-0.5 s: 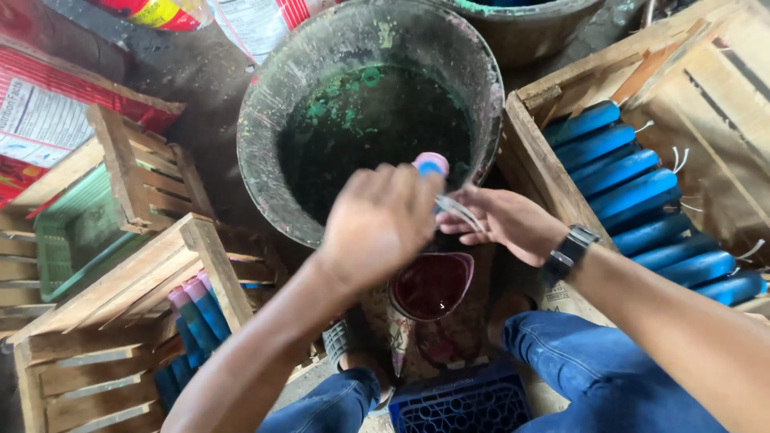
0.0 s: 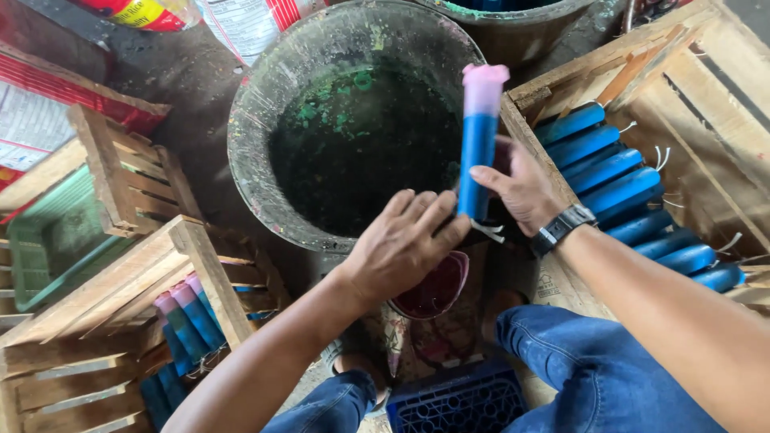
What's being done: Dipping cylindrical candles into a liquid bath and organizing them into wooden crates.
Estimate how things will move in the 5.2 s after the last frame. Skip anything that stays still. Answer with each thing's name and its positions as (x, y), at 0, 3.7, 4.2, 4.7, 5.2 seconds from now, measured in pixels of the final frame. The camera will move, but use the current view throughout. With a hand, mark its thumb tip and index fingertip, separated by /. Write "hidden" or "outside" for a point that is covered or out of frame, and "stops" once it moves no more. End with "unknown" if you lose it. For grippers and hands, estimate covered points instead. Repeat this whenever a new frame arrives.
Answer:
blue cylindrical candle mold with white wicks: (621, 192) (621, 192) (621, 192) (603, 188) (667, 120)
left hand: (450, 240)/(465, 216) (126, 282)/(117, 249) (359, 324)/(366, 280) (371, 328)/(368, 284) (379, 325)/(388, 274)
right hand: (467, 169)/(477, 138) (602, 132)/(611, 102) (602, 181)/(605, 196) (580, 187)/(634, 198) (642, 121)/(643, 122)

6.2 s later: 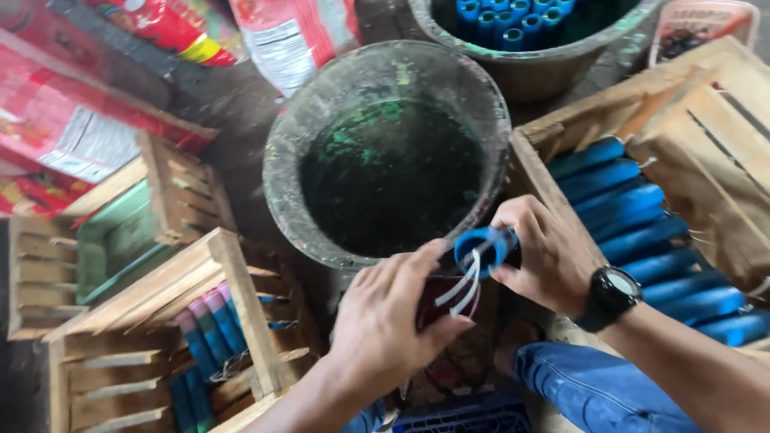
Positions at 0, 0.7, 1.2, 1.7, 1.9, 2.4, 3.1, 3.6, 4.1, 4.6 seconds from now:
blue cylindrical candle mold with white wicks: (487, 249) (423, 263) (415, 281) (429, 299) (429, 301) (437, 301) (435, 299) (436, 300) (441, 298) (446, 280)
left hand: (467, 320)/(439, 244) (402, 297)/(382, 258) (393, 309)/(381, 272) (426, 315)/(425, 285) (427, 317)/(423, 292) (420, 318)/(422, 288) (417, 315)/(418, 281) (417, 318)/(418, 284) (425, 313)/(420, 278) (421, 289)/(422, 253)
right hand: (496, 260)/(500, 227) (495, 274)/(480, 217) (508, 274)/(493, 225) (532, 263)/(531, 218) (528, 267)/(526, 222) (526, 264)/(530, 224) (527, 263)/(531, 227) (527, 264)/(527, 222) (522, 257)/(526, 217) (531, 263)/(532, 223)

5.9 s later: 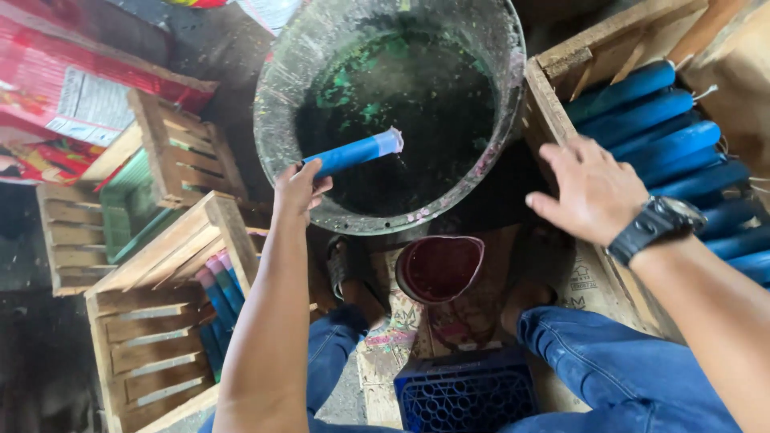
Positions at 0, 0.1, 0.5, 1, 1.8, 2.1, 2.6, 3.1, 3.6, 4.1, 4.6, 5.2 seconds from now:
blue cylindrical candle mold with white wicks: (349, 155) (345, 154) (368, 220) (435, 263) (405, 269) (401, 271) (388, 218) (400, 158) (384, 165) (380, 213) (430, 270) (418, 268)
left hand: (319, 163)/(314, 168) (311, 165)/(306, 170) (332, 243)/(323, 218) (424, 279)/(415, 256) (373, 274)/(368, 266) (371, 281)/(362, 269) (361, 223)/(345, 206) (397, 159)/(381, 143) (359, 165)/(352, 168) (326, 225)/(324, 212) (428, 279)/(413, 255) (399, 268)/(385, 254)
right hand: (531, 201)/(546, 146) (534, 176)/(556, 118) (549, 119)/(590, 75) (544, 124)/(583, 62) (532, 133)/(548, 66) (533, 130)/(548, 67) stops

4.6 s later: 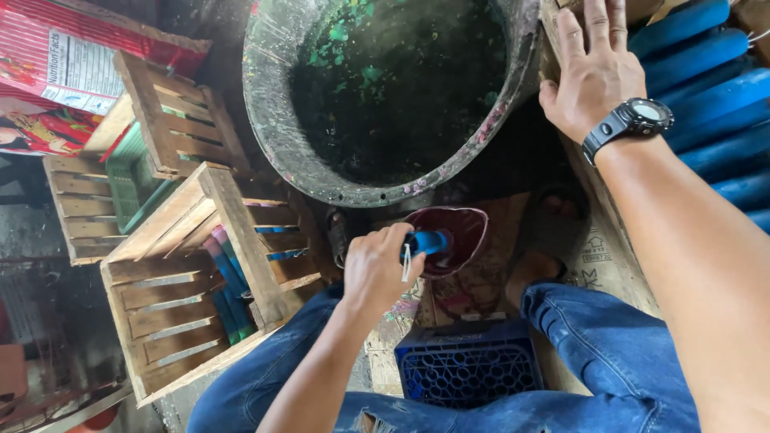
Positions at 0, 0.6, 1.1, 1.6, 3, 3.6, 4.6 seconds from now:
blue cylindrical candle mold with white wicks: (425, 243) (414, 240) (402, 245) (366, 191) (348, 156) (423, 239) (399, 250)
left hand: (422, 252)/(408, 227) (392, 241)/(380, 225) (369, 251)/(362, 235) (321, 189)/(309, 182) (294, 166)/(292, 157) (416, 251)/(404, 227) (363, 257)/(355, 238)

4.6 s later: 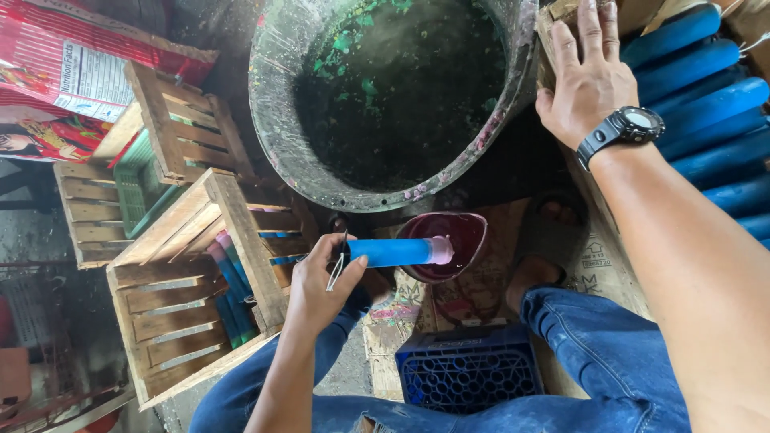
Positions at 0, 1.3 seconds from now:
blue cylindrical candle mold with white wicks: (397, 253) (396, 124)
left hand: (362, 259)/(354, 242) (388, 121)/(368, 100)

